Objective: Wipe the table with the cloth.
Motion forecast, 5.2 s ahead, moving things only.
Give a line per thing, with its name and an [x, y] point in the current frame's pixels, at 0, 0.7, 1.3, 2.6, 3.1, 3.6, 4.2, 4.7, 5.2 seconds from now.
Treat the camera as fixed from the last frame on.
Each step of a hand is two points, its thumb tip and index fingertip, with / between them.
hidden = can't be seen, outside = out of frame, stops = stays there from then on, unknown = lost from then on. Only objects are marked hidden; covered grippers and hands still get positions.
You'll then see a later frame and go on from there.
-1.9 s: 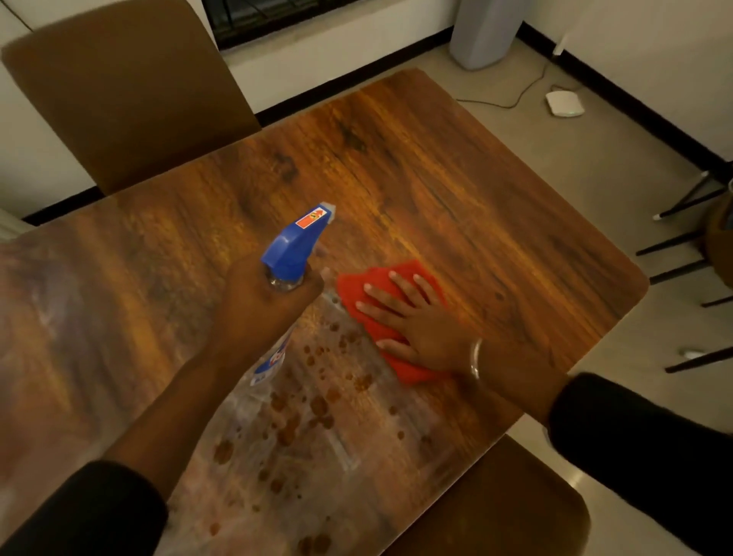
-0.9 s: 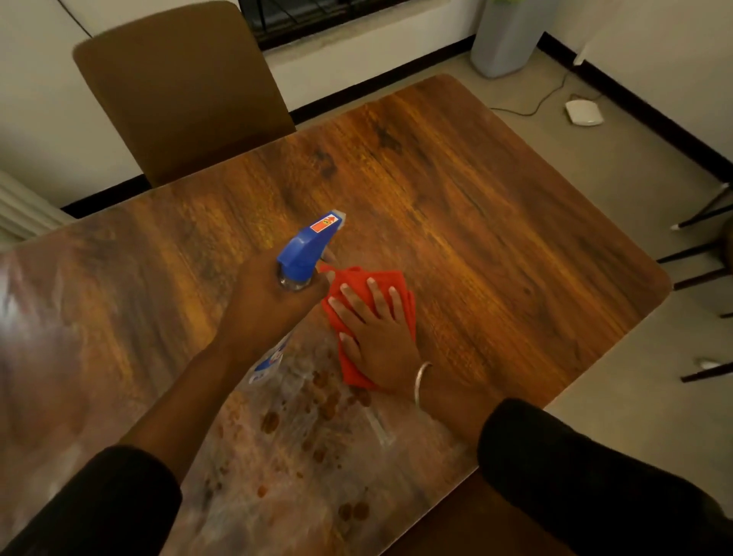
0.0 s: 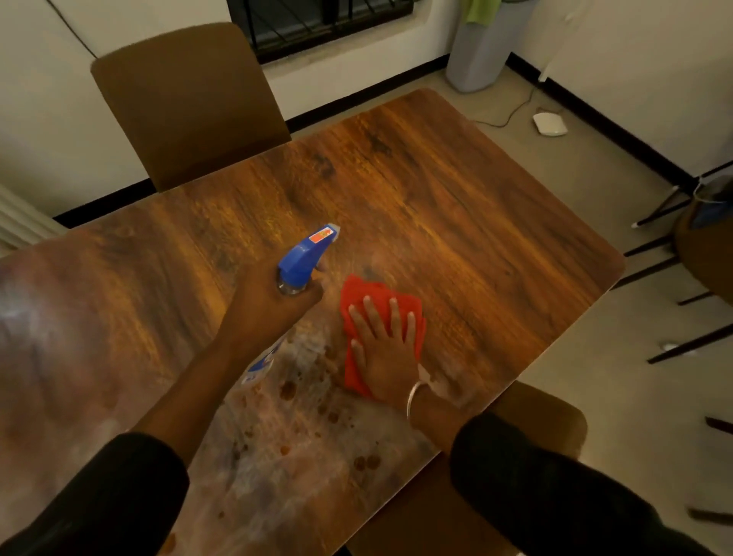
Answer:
red cloth: [383, 336] [465, 381] [373, 340] [317, 347] [375, 441] [373, 455] [283, 434] [256, 403] outside
clear spray bottle with blue trigger head: [285, 305] [324, 356] [261, 372] [110, 524] [144, 541] [201, 519] outside outside outside
left hand: [322, 282]/[325, 267] [370, 343]/[372, 335] [301, 353]/[300, 351] [160, 477]/[156, 459] [197, 501]/[193, 471] [247, 492]/[251, 460] outside outside outside
right hand: [354, 343]/[355, 310] [439, 368]/[458, 337] [343, 349]/[342, 310] [295, 368]/[277, 336] [392, 481]/[348, 460] [397, 493]/[350, 490] [268, 444]/[246, 428] [230, 423]/[220, 386] outside

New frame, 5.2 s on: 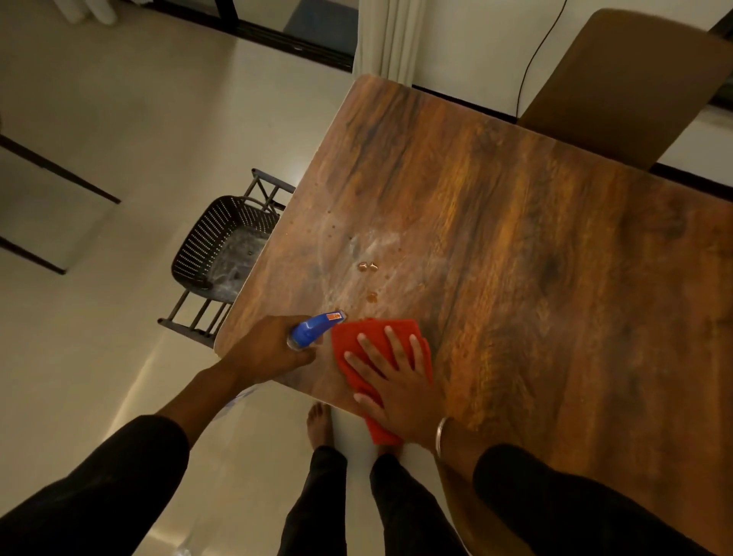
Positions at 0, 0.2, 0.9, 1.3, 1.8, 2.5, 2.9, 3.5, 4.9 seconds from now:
red cloth: [384, 373] [381, 308] [420, 277] [433, 342] [370, 358] [331, 359] [332, 304] [261, 331] [315, 242]
clear spray bottle with blue trigger head: [281, 352] [278, 353] [294, 342] [317, 323] [287, 291] [200, 272] [190, 281] [171, 302] [200, 254]
left hand: [314, 353]/[320, 335] [316, 347]/[318, 332] [333, 331]/[326, 327] [360, 301]/[352, 298] [326, 267]/[325, 260] [241, 244]/[236, 244] [231, 268]/[225, 261] [215, 281]/[205, 283] [239, 243]/[230, 233]
right hand: [356, 391]/[355, 347] [347, 313]/[357, 278] [394, 276]/[404, 247] [411, 346]/[417, 310] [341, 376]/[348, 331] [302, 378]/[305, 335] [300, 308]/[316, 275] [221, 339]/[232, 298] [294, 243]/[296, 218]

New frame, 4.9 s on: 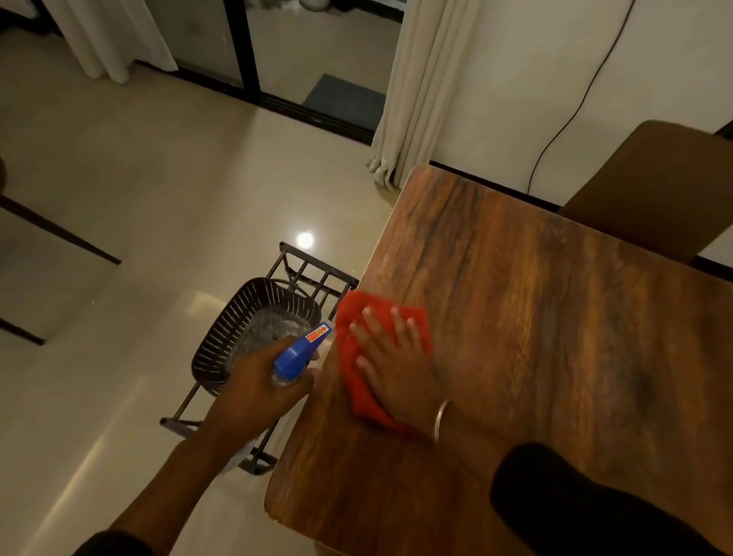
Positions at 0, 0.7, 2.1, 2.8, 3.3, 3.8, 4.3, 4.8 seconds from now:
red cloth: [384, 355] [425, 265] [410, 430] outside outside outside outside outside
clear spray bottle with blue trigger head: [271, 395] [260, 353] [452, 315] outside outside outside outside outside
left hand: [316, 376]/[311, 367] [309, 340]/[293, 333] [480, 300]/[489, 285] outside outside outside outside outside
right hand: [361, 358]/[359, 323] [390, 255]/[414, 232] [373, 436]/[387, 387] outside outside outside outside outside

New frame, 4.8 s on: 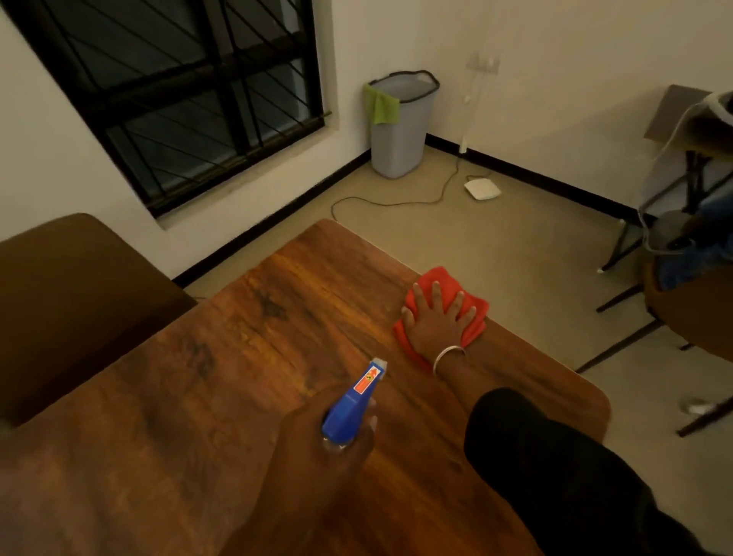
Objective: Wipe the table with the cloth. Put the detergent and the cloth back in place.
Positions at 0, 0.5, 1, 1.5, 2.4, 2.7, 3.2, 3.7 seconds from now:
red cloth: [441, 318] [350, 265] [326, 374] [101, 412] hidden hidden hidden outside
clear spray bottle with blue trigger head: [332, 456] [258, 346] [126, 358] outside hidden hidden hidden hidden
left hand: [375, 427]/[368, 403] [293, 306]/[291, 294] [171, 300]/[168, 301] outside unknown
right hand: [409, 308]/[423, 287] [327, 263]/[326, 246] [323, 336]/[325, 325] [61, 444]/[82, 437] unknown

